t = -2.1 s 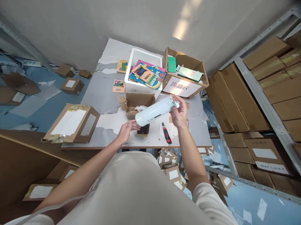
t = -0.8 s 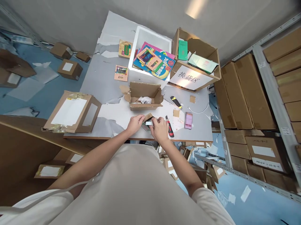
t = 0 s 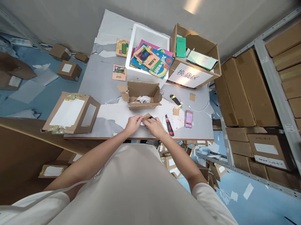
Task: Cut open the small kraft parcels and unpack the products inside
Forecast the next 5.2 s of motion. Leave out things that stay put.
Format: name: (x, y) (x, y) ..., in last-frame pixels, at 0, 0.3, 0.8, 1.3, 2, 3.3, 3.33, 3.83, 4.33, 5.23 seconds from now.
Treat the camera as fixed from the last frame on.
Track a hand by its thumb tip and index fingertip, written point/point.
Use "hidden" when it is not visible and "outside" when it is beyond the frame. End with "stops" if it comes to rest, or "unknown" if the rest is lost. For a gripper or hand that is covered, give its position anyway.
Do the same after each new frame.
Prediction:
green and white product box: (146, 119) (146, 119) (151, 125) (150, 122) (148, 120) (219, 62) (218, 61) (203, 62) stops
open kraft carton: (143, 96) (143, 96) (143, 96) (143, 96) (143, 96) (147, 96) (146, 97) (147, 94) (145, 110) (150, 113)
left hand: (143, 118)/(144, 119) (143, 117)/(143, 120) (146, 126)/(145, 120) (153, 128)/(149, 115) (142, 120)/(141, 104) (141, 104)/(143, 95) (141, 104)/(142, 95) (135, 108)/(122, 94) (133, 112)/(129, 107) (141, 117)/(139, 115)
right hand: (147, 125)/(142, 123) (148, 125)/(145, 124) (155, 133)/(153, 122) (152, 125)/(148, 118) (149, 126)/(145, 121) (211, 75)/(215, 72) (211, 76)/(216, 73) (166, 111)/(167, 102) (159, 116)/(160, 112) (163, 123)/(159, 124)

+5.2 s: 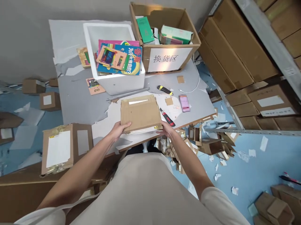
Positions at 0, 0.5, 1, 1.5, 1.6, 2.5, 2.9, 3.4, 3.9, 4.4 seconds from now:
open kraft carton: (140, 114) (146, 116) (131, 120) (132, 120) (132, 122) (138, 110) (177, 111) (192, 149) (179, 136) (179, 136)
crumpled white packing paper: (131, 101) (131, 101) (131, 101) (131, 101) (131, 101) (131, 101) (131, 101) (131, 101) (131, 101) (148, 103)
left hand: (132, 123)/(131, 121) (141, 124)/(134, 121) (127, 124)/(110, 118) (130, 124)/(110, 116) (130, 125)/(106, 119) (130, 118)/(116, 114) (173, 132)/(168, 113) (203, 153)/(201, 142) (163, 123)/(158, 115) (149, 109)/(148, 100)
right hand: (158, 119)/(155, 121) (173, 115)/(164, 124) (147, 117)/(150, 125) (141, 118)/(139, 104) (140, 117)/(136, 106) (152, 112)/(157, 112) (235, 124)/(225, 126) (245, 176)/(233, 174) (190, 136)/(190, 130) (158, 113)/(154, 110)

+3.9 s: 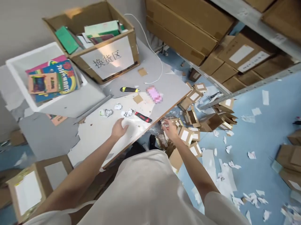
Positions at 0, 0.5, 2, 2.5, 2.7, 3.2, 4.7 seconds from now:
crumpled white packing paper: (118, 110) (117, 110) (121, 108) (139, 120) (157, 134) hidden hidden
left hand: (131, 126)/(126, 119) (120, 116)/(116, 107) (137, 115)/(132, 103) (134, 118)/(135, 115) (158, 132)/(157, 128) (135, 125)/(133, 118) (170, 136)/(167, 133)
right hand: (164, 127)/(164, 121) (128, 117)/(125, 115) (165, 130)/(166, 129) (142, 125)/(147, 120) (160, 132)/(162, 132) (171, 145)/(177, 144) (178, 147)/(186, 143)

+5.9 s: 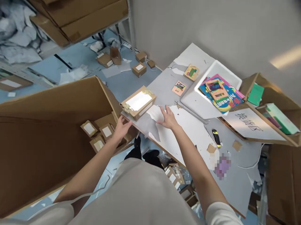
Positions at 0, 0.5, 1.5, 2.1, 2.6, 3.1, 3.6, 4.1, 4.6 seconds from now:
taped kraft parcel with white labels: (139, 103) (139, 103) (181, 135) (182, 134) (181, 135) (179, 135) (181, 140) (180, 139) (178, 138)
left hand: (132, 120)/(124, 115) (129, 110)/(126, 106) (177, 134)/(172, 123) (174, 133)/(171, 129) (174, 128)/(169, 131) (167, 140)/(166, 130) (175, 132)/(169, 133) (170, 130)/(168, 131) (168, 139)/(170, 133)
right hand: (157, 120)/(160, 107) (151, 99)/(152, 97) (191, 152)/(193, 149) (192, 149)/(191, 147) (196, 144)/(191, 146) (184, 154)/(187, 147) (197, 149)/(193, 151) unknown

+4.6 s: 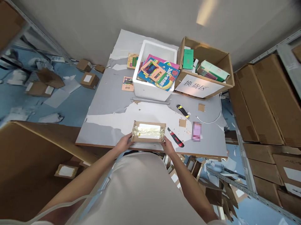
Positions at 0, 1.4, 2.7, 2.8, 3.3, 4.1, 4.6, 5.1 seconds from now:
red and black utility knife: (176, 138) (176, 138) (175, 133) (181, 132) (152, 131) (161, 133) (181, 140) (172, 139)
left hand: (134, 142)/(137, 133) (139, 143)/(136, 135) (142, 139)/(143, 131) (143, 141)/(146, 135) (140, 139)/(145, 135) (138, 140)/(145, 135) (137, 140)/(144, 136) (150, 142)/(152, 120)
right hand: (161, 143)/(160, 136) (158, 144)/(160, 134) (176, 140)/(177, 132) (179, 135)/(182, 127) (154, 135)/(147, 128) (165, 135)/(157, 132) (188, 145)/(178, 137) (173, 146)/(174, 135)

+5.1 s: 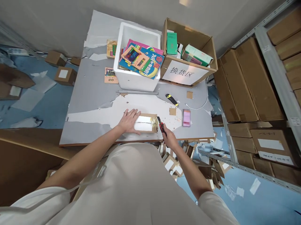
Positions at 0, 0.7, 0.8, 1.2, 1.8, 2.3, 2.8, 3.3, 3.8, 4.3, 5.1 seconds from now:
taped kraft parcel with white labels: (142, 123) (142, 122) (142, 121) (143, 122) (139, 117) stops
red and black utility knife: (162, 127) (157, 124) (158, 128) (167, 134) (152, 116) (153, 136) (160, 114) (161, 119) (155, 118) (155, 126) (158, 121)
left hand: (141, 133)/(141, 111) (140, 132)/(140, 110) (141, 133)/(139, 110) (141, 131)/(139, 110) (131, 126)/(129, 117) (132, 105)/(132, 97) (123, 116)/(122, 115) (137, 126)/(133, 108) (142, 128)/(136, 107) (142, 127)/(137, 107) unknown
right hand: (164, 134)/(164, 123) (162, 132)/(160, 121) (160, 136)/(158, 126) (166, 140)/(169, 131) (150, 116)/(151, 115) (152, 134)/(152, 132) (157, 115)/(158, 114) (160, 124)/(163, 114) (152, 128)/(157, 116) (159, 135)/(156, 124) (152, 124)/(156, 121)

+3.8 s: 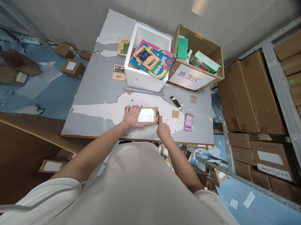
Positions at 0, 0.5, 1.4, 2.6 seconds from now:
red and black utility knife: (159, 119) (158, 127) (161, 122) (160, 126)
right hand: (155, 128)/(161, 117) (161, 136)/(159, 125) (155, 125)/(159, 122) (156, 128)/(159, 127)

